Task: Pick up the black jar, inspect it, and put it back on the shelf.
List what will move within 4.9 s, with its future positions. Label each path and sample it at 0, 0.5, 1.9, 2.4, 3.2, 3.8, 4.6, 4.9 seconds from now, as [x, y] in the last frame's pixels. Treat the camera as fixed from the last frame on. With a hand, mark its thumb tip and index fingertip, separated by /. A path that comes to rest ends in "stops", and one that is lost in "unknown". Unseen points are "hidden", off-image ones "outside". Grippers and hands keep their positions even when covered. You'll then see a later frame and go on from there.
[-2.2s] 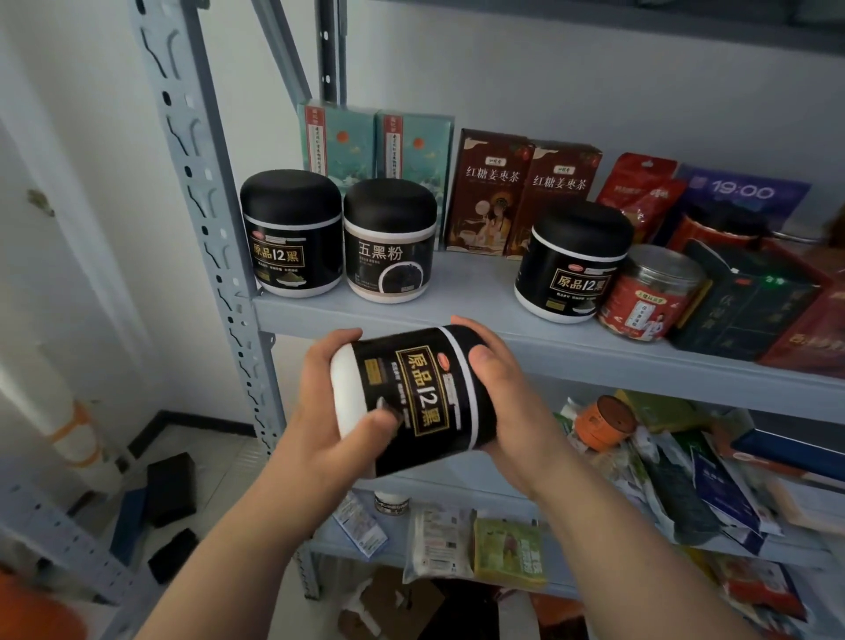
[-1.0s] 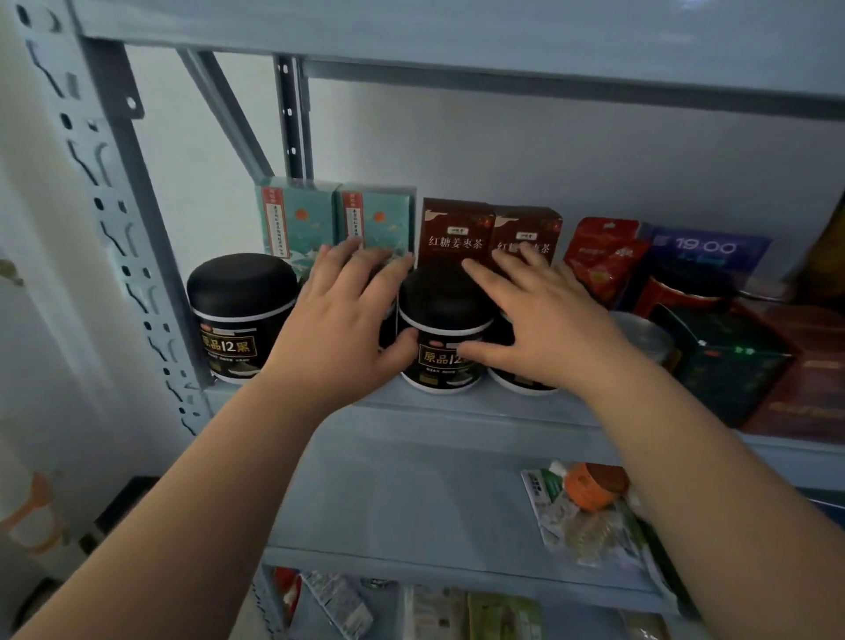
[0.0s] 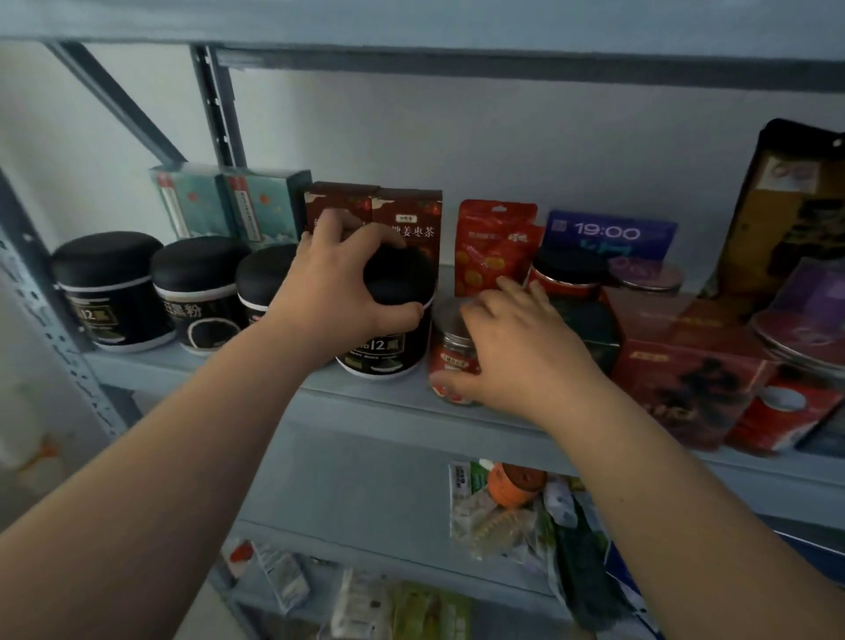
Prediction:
black jar with gold label: [388, 317] [336, 345] [256, 512] [222, 525] [155, 519] [132, 508] [124, 516] [169, 505]
black jar lid: [395, 271] [312, 259] [262, 440] [239, 469] [203, 516] [155, 504] [157, 508] [161, 497]
left hand: [423, 308]/[405, 243] [251, 263]/[300, 267] [159, 525]/[201, 467] [68, 523]/[131, 479] [56, 530]/[117, 439] [39, 519]/[105, 446] [21, 531]/[106, 456] [65, 496]/[143, 454]
right hand: [427, 370]/[457, 298] [357, 426]/[406, 295] [239, 485]/[313, 416] [286, 468]/[206, 483] [136, 499]/[171, 439] [73, 570]/[151, 425] [99, 598]/[142, 430] [78, 572]/[136, 423]

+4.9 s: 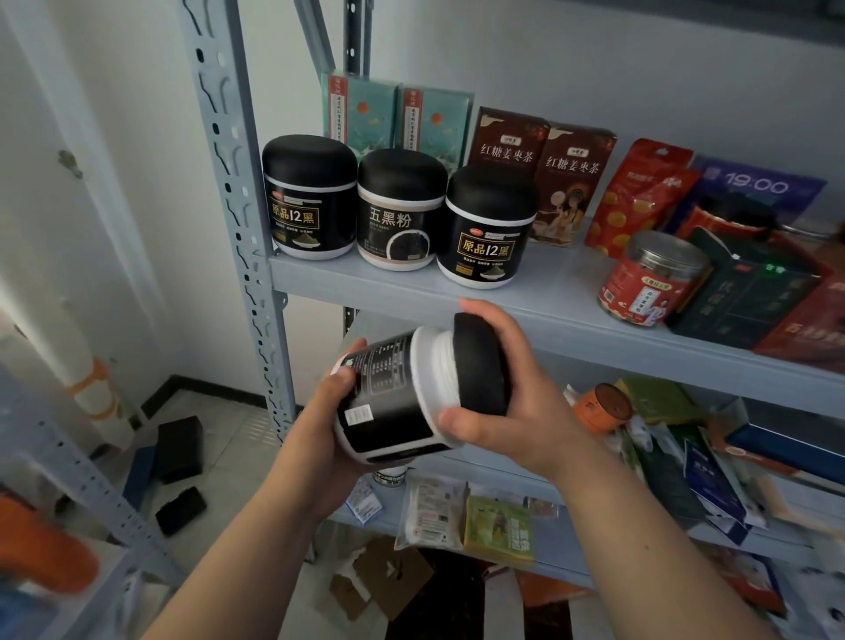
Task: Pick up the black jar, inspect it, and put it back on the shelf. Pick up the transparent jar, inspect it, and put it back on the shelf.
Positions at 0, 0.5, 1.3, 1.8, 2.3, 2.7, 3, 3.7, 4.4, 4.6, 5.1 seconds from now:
black jar with gold label: [399, 395] [359, 388] [398, 386] [404, 402] [410, 397] [412, 393] [416, 384] [477, 360] [585, 249] [570, 256] [590, 242]
black jar lid: [481, 369] [523, 356] [471, 378] [470, 402] [475, 396] [474, 390] [480, 373] [534, 346] [598, 213] [577, 219] [599, 209]
left hand: [360, 370]/[377, 347] [322, 370]/[386, 363] [358, 369]/[371, 331] [364, 368]/[405, 376] [365, 365]/[395, 351] [385, 361]/[400, 355] [384, 365]/[388, 324] [482, 370]/[447, 301] [558, 252]/[536, 176] [546, 262]/[522, 197] [645, 262]/[627, 211]
right hand: [449, 418]/[459, 304] [541, 348]/[496, 281] [438, 423]/[454, 317] [441, 446]/[441, 338] [458, 443]/[455, 324] [453, 426]/[450, 332] [452, 395]/[449, 325] [530, 322]/[503, 302] [587, 253]/[580, 167] [572, 242]/[564, 182] [675, 303]/[720, 223]

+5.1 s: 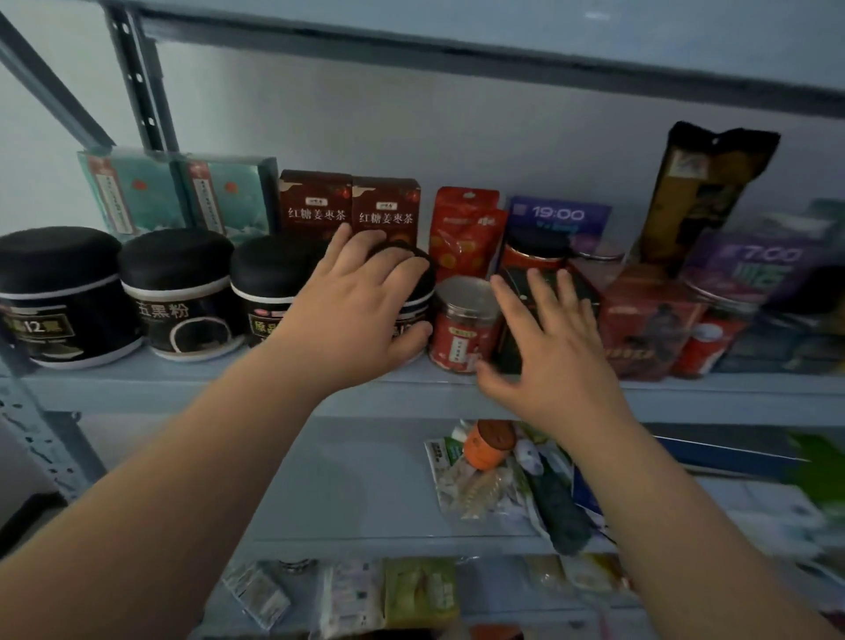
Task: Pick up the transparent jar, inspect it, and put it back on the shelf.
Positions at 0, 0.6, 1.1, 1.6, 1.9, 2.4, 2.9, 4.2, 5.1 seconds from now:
transparent jar with red label: [463, 325] [481, 342] [594, 390] [630, 447] [659, 427] [680, 448] [649, 457] [646, 481] [625, 487]
clear plastic jar lid: [466, 294] [488, 302] [558, 330] [599, 387] [635, 371] [670, 395] hidden [654, 460] [659, 469]
left hand: [425, 325]/[414, 269] [512, 328]/[475, 283] [631, 362]/[544, 317] [667, 426]/[581, 410] [609, 430]/[612, 398] [701, 500]/[647, 424] [668, 449]/[618, 445] [636, 453]/[597, 432] [589, 447]/[561, 440]
right hand: [474, 356]/[499, 270] [531, 365]/[548, 286] [560, 458]/[576, 364] [626, 515]/[617, 407] [701, 469]/[645, 397] [715, 419]/[652, 407] [681, 418]/[603, 432] [679, 494]/[647, 408] [676, 510]/[660, 428]

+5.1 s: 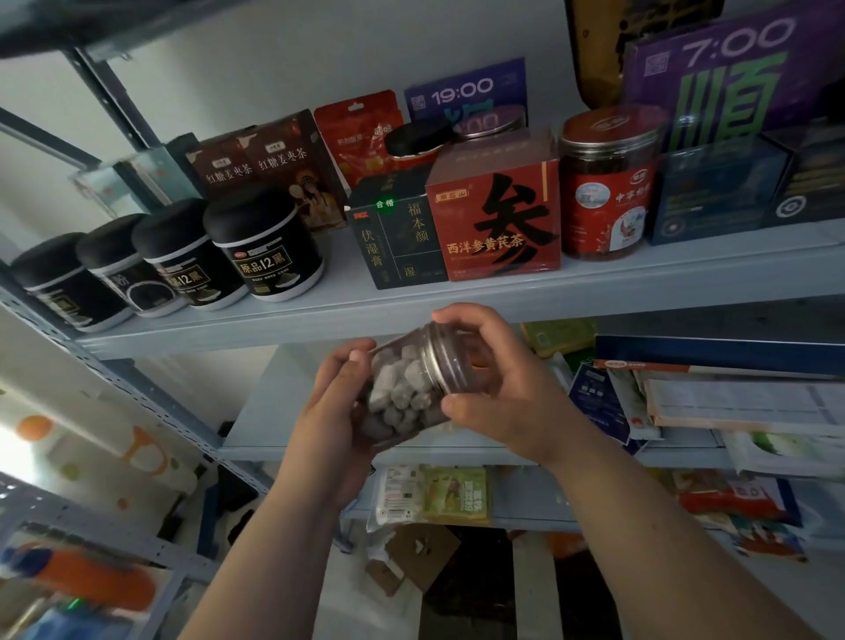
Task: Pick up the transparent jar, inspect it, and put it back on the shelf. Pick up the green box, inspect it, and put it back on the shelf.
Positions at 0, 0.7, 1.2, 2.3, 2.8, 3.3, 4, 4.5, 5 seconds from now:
transparent jar with red label: [407, 385] [371, 381] [416, 375] [404, 385] [376, 379] [282, 346] [276, 244] [321, 254] [321, 254]
clear plastic jar lid: [452, 366] [494, 334] [467, 362] [446, 371] [425, 356] [337, 320] [301, 225] [328, 215] [328, 215]
left hand: [368, 350]/[383, 346] [347, 361]/[384, 346] [352, 335]/[384, 321] [351, 341]/[363, 326] [340, 366]/[331, 324] [272, 371]/[265, 322] [245, 250]/[251, 208] [251, 251]/[249, 214] [399, 233]/[389, 159]
right hand: [442, 405]/[431, 321] [491, 345]/[474, 281] [440, 394]/[450, 307] [442, 421]/[428, 312] [394, 380]/[392, 316] [289, 323]/[302, 281] [283, 276]/[262, 206] [315, 262]/[313, 206] [421, 234]/[443, 145]

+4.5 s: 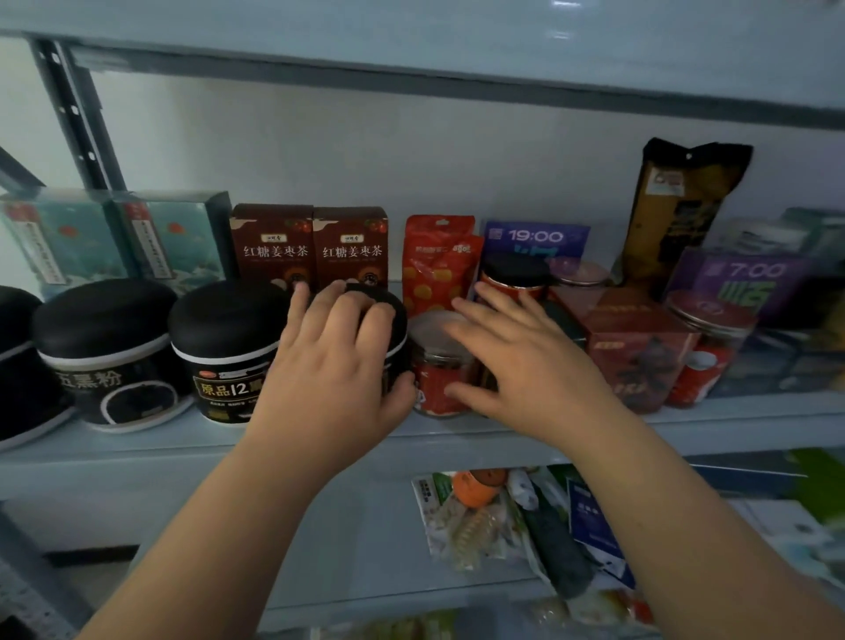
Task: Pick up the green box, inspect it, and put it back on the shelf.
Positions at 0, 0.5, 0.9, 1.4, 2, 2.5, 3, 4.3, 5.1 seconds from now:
dark green box: [561, 323] [541, 355] [567, 359] [633, 375] [586, 492] [482, 578] [454, 638] [484, 623] [438, 613]
left hand: [402, 373]/[379, 322] [553, 370]/[527, 291] [546, 389]/[528, 317] [626, 421]/[593, 328] [571, 525]/[510, 436] [419, 601]/[445, 566] [380, 626]/[429, 611] outside/[416, 544] [363, 600]/[364, 568]
right hand: [451, 387]/[446, 322] [571, 373]/[584, 293] [583, 391]/[590, 285] [612, 428]/[610, 279] [647, 450]/[588, 382] [533, 546]/[488, 505] [496, 559]/[447, 556] [530, 600]/[496, 507] [489, 594]/[465, 520]

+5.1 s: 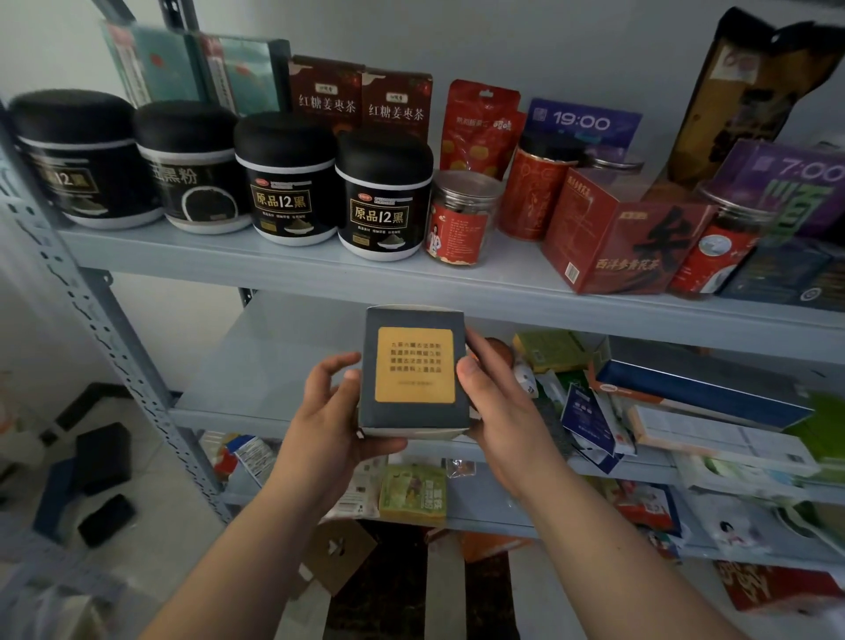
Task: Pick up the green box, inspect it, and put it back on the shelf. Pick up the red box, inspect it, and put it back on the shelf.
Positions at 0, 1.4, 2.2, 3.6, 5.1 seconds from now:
dark green box: [415, 372] [438, 422] [459, 398] [540, 218] [742, 161]
red box with black calligraphy: [623, 232] [623, 232] [623, 232] [623, 232] [626, 293]
left hand: [361, 364]/[366, 354] [408, 410]/[398, 371] [458, 450]/[428, 332] [456, 236]/[460, 199] [797, 298]/[688, 223]
right hand: [455, 358]/[450, 322] [457, 400]/[476, 350] [467, 438]/[461, 354] [524, 237]/[518, 161] outside/[801, 227]

